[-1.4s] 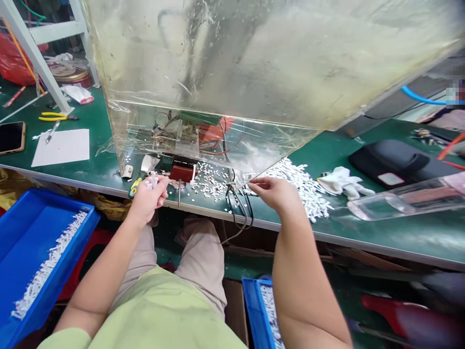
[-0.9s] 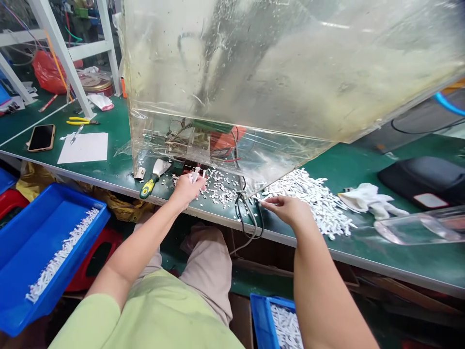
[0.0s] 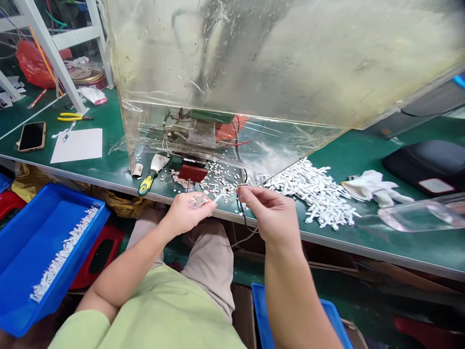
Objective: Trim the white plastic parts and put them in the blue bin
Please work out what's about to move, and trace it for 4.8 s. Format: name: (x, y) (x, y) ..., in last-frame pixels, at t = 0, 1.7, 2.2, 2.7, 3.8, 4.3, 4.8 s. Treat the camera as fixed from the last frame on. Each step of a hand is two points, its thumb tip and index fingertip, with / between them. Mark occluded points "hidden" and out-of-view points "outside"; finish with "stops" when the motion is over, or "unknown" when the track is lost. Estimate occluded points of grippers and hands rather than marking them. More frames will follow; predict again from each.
scraper with yellow-green handle: (153, 174) (153, 174) (153, 174) (153, 174) (175, 171) (159, 166) (156, 164)
bunch of white plastic parts: (198, 201) (62, 254) hidden hidden hidden hidden hidden
white plastic part: (238, 194) hidden hidden hidden (345, 199) (330, 202) (312, 205)
left hand: (215, 204)/(211, 212) (76, 239)/(70, 241) unknown

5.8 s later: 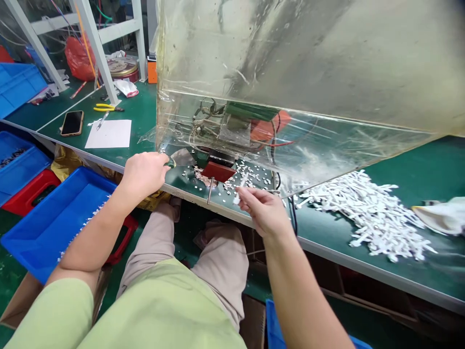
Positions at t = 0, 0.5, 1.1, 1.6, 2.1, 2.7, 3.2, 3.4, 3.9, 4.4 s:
white plastic part: (240, 189) (227, 176) (228, 173) (227, 165) (229, 166) (208, 169) (201, 169) (203, 169) (176, 163) (179, 164)
white plastic part: hidden hidden hidden hidden (348, 197) (228, 170) (221, 167) (222, 167) (228, 163) (223, 169)
left hand: (167, 168)/(166, 165) (164, 176)/(165, 171) (169, 171)/(168, 165) (191, 167)/(192, 163) (233, 168)/(229, 177) (214, 177)/(208, 185) (206, 177)/(202, 185) (209, 178)/(204, 186) (188, 173)/(180, 166) (224, 169)/(219, 178)
right hand: (240, 190)/(239, 192) (224, 168)/(232, 175) (228, 167)/(232, 176) (304, 195)/(311, 204) (344, 188)/(344, 191) (227, 169)/(224, 178) (221, 163)/(222, 171) (221, 161)/(222, 169) (293, 193)/(294, 194) unknown

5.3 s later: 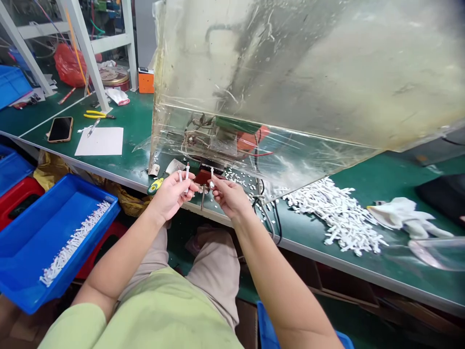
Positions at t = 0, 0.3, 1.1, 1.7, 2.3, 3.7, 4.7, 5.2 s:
white plastic part: hidden hidden hidden hidden (293, 191) (213, 193) (209, 175) (211, 173)
left hand: (194, 181)/(193, 178) (194, 182)/(191, 179) (189, 179)/(184, 172) (213, 177)/(207, 181) (216, 186)/(209, 183) (208, 186)/(210, 182) (197, 183)/(194, 182) (179, 171)/(177, 172)
right hand: (210, 177)/(209, 183) (208, 174)/(209, 180) (274, 201)/(275, 202) (270, 203)/(274, 205) (289, 198)/(292, 196) (211, 193)/(210, 203) (207, 170)/(208, 175) (276, 202)/(276, 204)

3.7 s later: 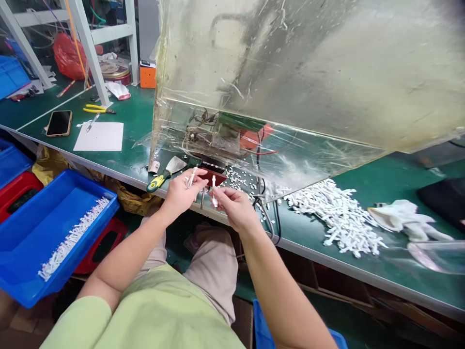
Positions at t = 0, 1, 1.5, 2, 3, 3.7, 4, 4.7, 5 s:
white plastic part: (214, 191) (209, 173) (212, 171) (212, 171) hidden hidden hidden hidden hidden
white plastic part: hidden hidden hidden hidden (273, 207) (204, 175) (202, 173) (202, 168) (202, 168)
left hand: (209, 184)/(210, 180) (197, 181)/(194, 179) (179, 168)/(177, 169) (209, 172)/(204, 180) (176, 183)/(170, 183) (169, 189)/(165, 194) (168, 189)/(164, 195) (159, 186)/(157, 189) (169, 181)/(167, 183)
right hand: (211, 191)/(210, 201) (208, 168)/(208, 173) (276, 201)/(275, 203) (274, 201)/(279, 204) (276, 215)/(281, 220) (201, 173)/(205, 183) (201, 173)/(200, 177) (213, 181)/(211, 186) (289, 197)/(290, 200)

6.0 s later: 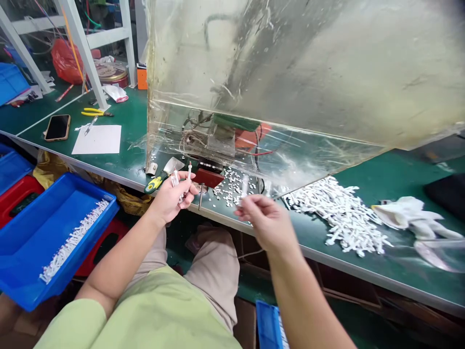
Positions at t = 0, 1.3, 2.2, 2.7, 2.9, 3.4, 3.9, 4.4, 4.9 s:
white plastic part: (244, 188) (202, 170) (208, 155) (207, 156) (194, 170) (185, 172) (183, 173) hidden hidden
white plastic part: hidden hidden hidden (308, 179) (254, 186) (219, 181) (219, 176) (224, 167) (224, 167)
left hand: (198, 180)/(193, 179) (177, 177)/(171, 179) (213, 159)/(202, 163) (210, 174)/(205, 172) (199, 177)/(195, 175) (189, 180)/(188, 180) (189, 181)/(188, 180) (183, 169)/(177, 175) (211, 166)/(201, 169)
right hand: (242, 200)/(243, 202) (231, 194)/(233, 197) (322, 170)/(319, 165) (305, 187)/(296, 184) (252, 189)/(244, 193) (218, 173)/(216, 179) (217, 170)/(216, 177) (288, 187)/(287, 192) (276, 174)/(279, 178)

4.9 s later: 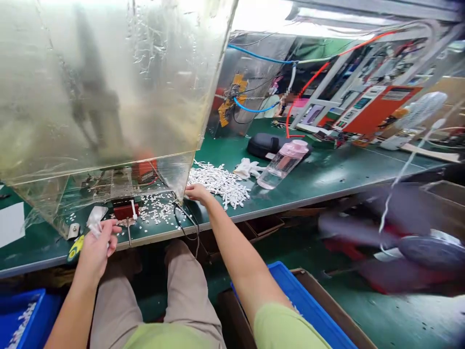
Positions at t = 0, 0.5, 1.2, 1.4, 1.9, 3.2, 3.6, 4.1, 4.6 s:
white plastic part: (134, 209) (137, 216) (101, 233) (97, 236) (98, 236) hidden hidden hidden hidden
white plastic part: hidden (206, 190) (134, 222) (134, 221) (134, 219) (129, 218) (112, 224) (100, 236) (99, 235)
white plastic part: hidden hidden hidden hidden hidden (199, 199) (148, 224) (127, 225) (127, 224)
left hand: (116, 221)/(117, 222) (141, 218)/(142, 224) (106, 240)/(112, 241) (102, 242)/(108, 243) (102, 243)/(108, 243) (132, 215)/(134, 223) (121, 231)/(120, 235) (106, 238)/(108, 239) (107, 238)/(109, 238)
right hand: (181, 193)/(184, 194) (200, 202)/(206, 196) (129, 222)/(134, 223) (132, 219)/(133, 222) (132, 215)/(133, 219) (199, 195)/(202, 197) (156, 228)/(158, 229) (131, 222)/(137, 226) (129, 219)/(135, 223)

